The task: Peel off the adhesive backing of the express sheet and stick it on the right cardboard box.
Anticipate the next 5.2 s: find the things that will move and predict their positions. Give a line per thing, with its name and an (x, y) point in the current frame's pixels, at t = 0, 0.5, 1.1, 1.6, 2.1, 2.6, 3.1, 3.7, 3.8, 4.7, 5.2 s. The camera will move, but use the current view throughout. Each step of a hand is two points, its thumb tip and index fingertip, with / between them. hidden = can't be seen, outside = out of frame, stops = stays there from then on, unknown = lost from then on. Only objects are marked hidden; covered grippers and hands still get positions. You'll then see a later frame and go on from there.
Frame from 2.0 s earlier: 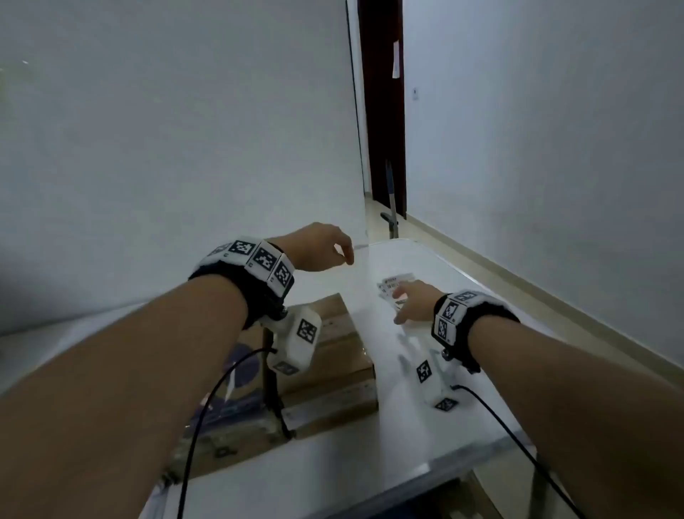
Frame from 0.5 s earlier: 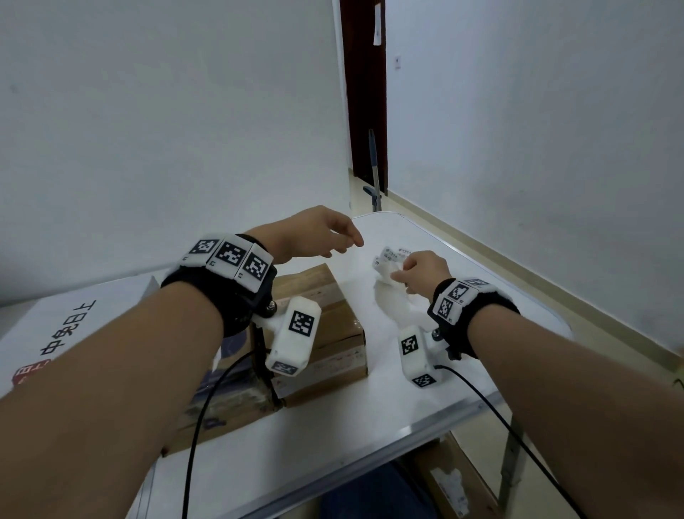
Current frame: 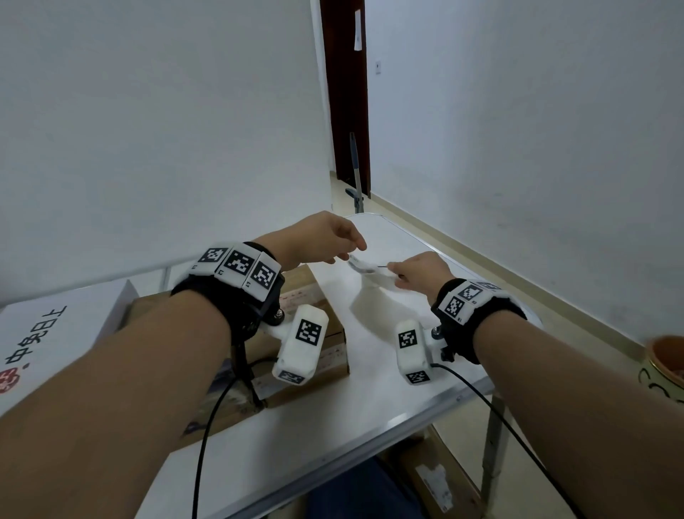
white express label: (369, 266) (359, 273) (371, 236) (240, 227) (227, 275) (254, 255) (261, 249) (252, 293) (250, 295) (255, 300) (248, 284)
left hand: (353, 243)/(363, 250) (348, 247)/(358, 253) (343, 233)/(350, 239) (227, 232)/(247, 241) (203, 284)/(206, 294) (206, 281)/(217, 293) (222, 299)/(223, 302) (228, 276)/(232, 280) (229, 275)/(233, 280) (237, 277)/(240, 283) (224, 280)/(227, 288)
right hand: (385, 264)/(397, 271) (376, 270)/(374, 272) (369, 223)/(375, 222) (253, 241)/(234, 238) (228, 256)/(222, 244) (260, 276)/(245, 246) (268, 268)/(253, 242) (233, 264)/(234, 267) (230, 267)/(231, 272) (237, 271)/(241, 277) (256, 264)/(251, 275)

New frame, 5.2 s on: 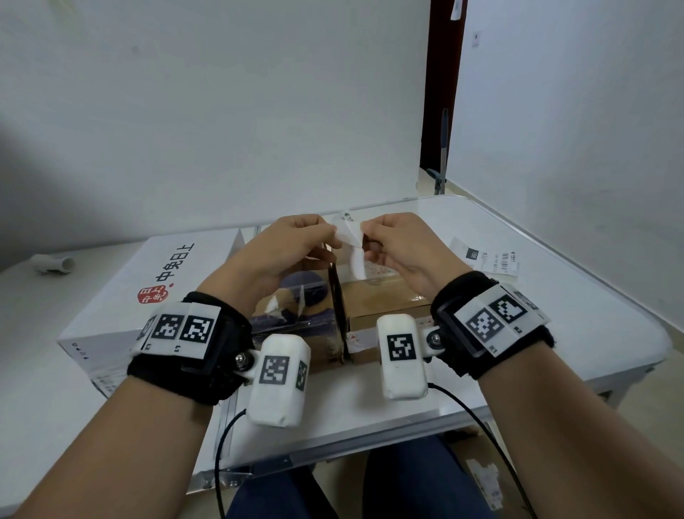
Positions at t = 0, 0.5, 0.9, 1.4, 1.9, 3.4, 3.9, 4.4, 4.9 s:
white express label: (353, 244) (363, 205) (369, 194) (364, 185) (352, 205) (377, 184) (379, 205) (381, 222) (392, 251)
translucent label backing paper: hidden (344, 210) (353, 210) (326, 203) (303, 200) hidden hidden hidden hidden
left hand: (333, 237)/(337, 244) (336, 198)/(334, 207) (345, 200)/(343, 209) (308, 192)/(304, 200) (274, 189)/(269, 198) (373, 175)/(370, 185) (365, 218)/(359, 210) (360, 243)/(366, 235) (367, 264)/(373, 262)
right hand: (362, 226)/(357, 236) (386, 208)/(376, 214) (369, 211)/(371, 212) (372, 207)/(373, 208) (378, 215)/(382, 215) (398, 183)/(393, 177) (396, 201)/(391, 196) (396, 228)/(386, 211) (414, 259)/(395, 244)

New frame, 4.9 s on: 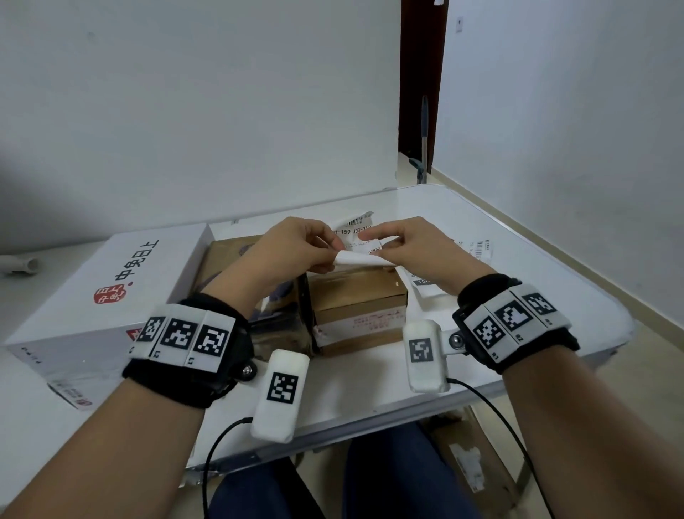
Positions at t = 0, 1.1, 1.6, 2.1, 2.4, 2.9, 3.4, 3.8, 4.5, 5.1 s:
white express label: (359, 242) (360, 255) (362, 260) (365, 264) (361, 261) (365, 260) (372, 264) (367, 268) (369, 260) (373, 257)
left hand: (334, 256)/(339, 253) (345, 265)/(348, 262) (345, 273)/(350, 270) (335, 266)/(368, 264) (336, 269)/(361, 268) (361, 311)/(367, 270) (348, 308)/(378, 267) (346, 302)/(376, 271) stops
right hand: (381, 250)/(363, 235) (373, 263)/(360, 243) (372, 269)/(363, 250) (374, 265)/(368, 248) (375, 263)/(365, 250) (385, 261)/(374, 243) (375, 246)/(352, 249) (355, 245)/(335, 248) (366, 238)/(365, 219) (406, 230)/(403, 220)

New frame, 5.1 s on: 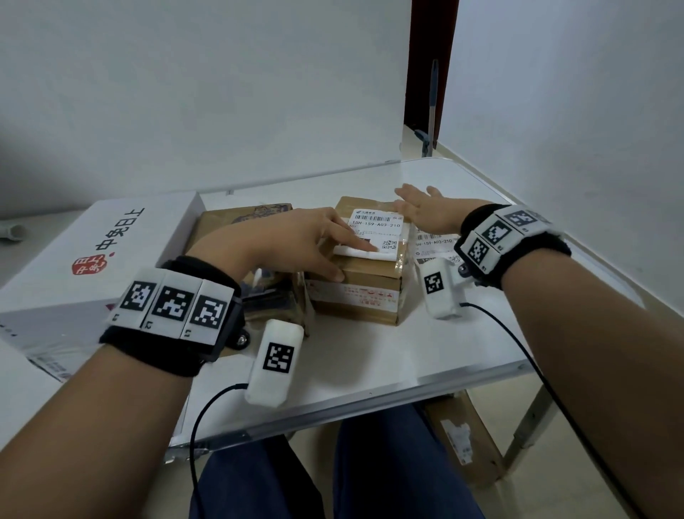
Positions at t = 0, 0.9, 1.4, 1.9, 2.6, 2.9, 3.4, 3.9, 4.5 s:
white express label: (373, 233) (369, 235) (374, 234) (377, 227) (377, 227) (374, 223) (371, 225) (380, 226) (387, 214)
small brown cardboard box: (363, 264) (362, 258) (364, 259) (369, 260) (372, 251) (371, 252) (374, 254) (378, 256) (380, 241)
left hand: (344, 278)/(378, 246) (338, 271)/(351, 218) (337, 271)/(352, 218) (339, 267)/(352, 217) (352, 265)/(344, 232) (354, 265)/(342, 232) (355, 265)/(337, 235) (357, 267)/(351, 225) (386, 253)/(349, 247)
right hand: (409, 205)/(406, 194) (358, 215)/(361, 192) (375, 200)/(373, 195) (387, 203)/(380, 195) (379, 189)/(378, 170) (374, 204)/(373, 186) (369, 221)/(369, 199) (372, 231)/(374, 204) (423, 210)/(426, 188)

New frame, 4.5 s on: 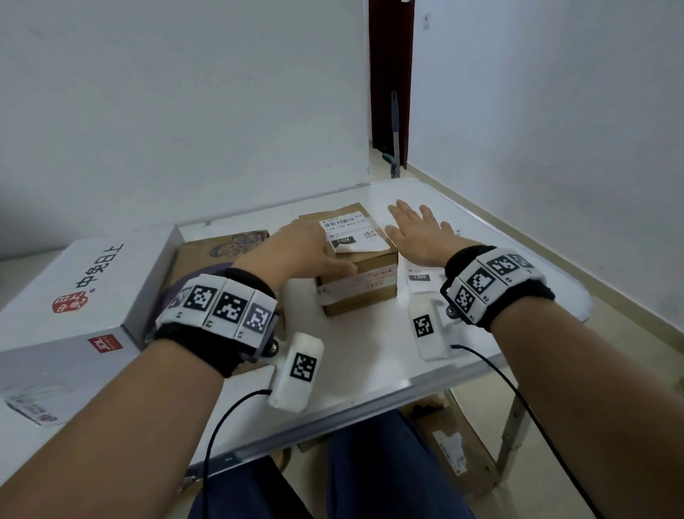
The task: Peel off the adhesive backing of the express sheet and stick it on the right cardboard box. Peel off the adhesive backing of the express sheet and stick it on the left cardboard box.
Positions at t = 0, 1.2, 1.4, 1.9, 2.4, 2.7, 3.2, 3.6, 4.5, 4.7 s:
white express label: (352, 232) (334, 227) (347, 233) stops
white express label: (423, 277) (423, 277) (423, 277) (423, 277) (423, 277) (423, 277) (423, 277) (423, 277) (436, 203) (417, 158)
left hand: (358, 268)/(324, 266) (331, 275)/(323, 249) (332, 276)/(323, 251) (334, 280)/(324, 247) (334, 281)/(324, 246) (334, 278)/(325, 243) (333, 273)/(324, 238) (335, 219)/(320, 201) (326, 185)/(333, 190) (328, 178)/(336, 179)
right hand: (389, 227)/(390, 207) (326, 241)/(330, 218) (329, 240)/(331, 220) (329, 243)/(333, 221) (331, 245)/(338, 222) (346, 250)/(351, 222) (399, 232)/(408, 212) (430, 252)/(443, 242) (455, 194)/(454, 204) (445, 141)/(439, 146)

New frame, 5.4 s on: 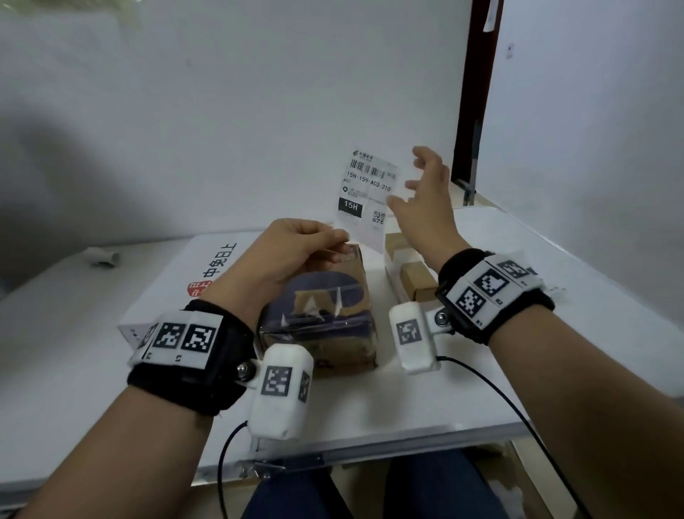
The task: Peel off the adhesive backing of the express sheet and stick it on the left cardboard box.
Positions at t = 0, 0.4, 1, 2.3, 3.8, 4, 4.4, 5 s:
white express label: (364, 199) (335, 238) (336, 246) (315, 246) (367, 213) (364, 217) (347, 257) (327, 250)
left hand: (342, 235)/(347, 242) (330, 242)/(339, 246) (331, 247)/(337, 251) (333, 252)/(339, 254) (349, 265)/(351, 268) (347, 267)/(350, 270) (339, 261)/(340, 265) (340, 257)/(344, 265)
right hand: (393, 195)/(407, 156) (334, 243)/(326, 234) (345, 243)/(328, 238) (342, 247)/(334, 245) (358, 246)/(353, 233) (356, 246)/(351, 235) (359, 237)/(359, 239) (343, 258)/(337, 259)

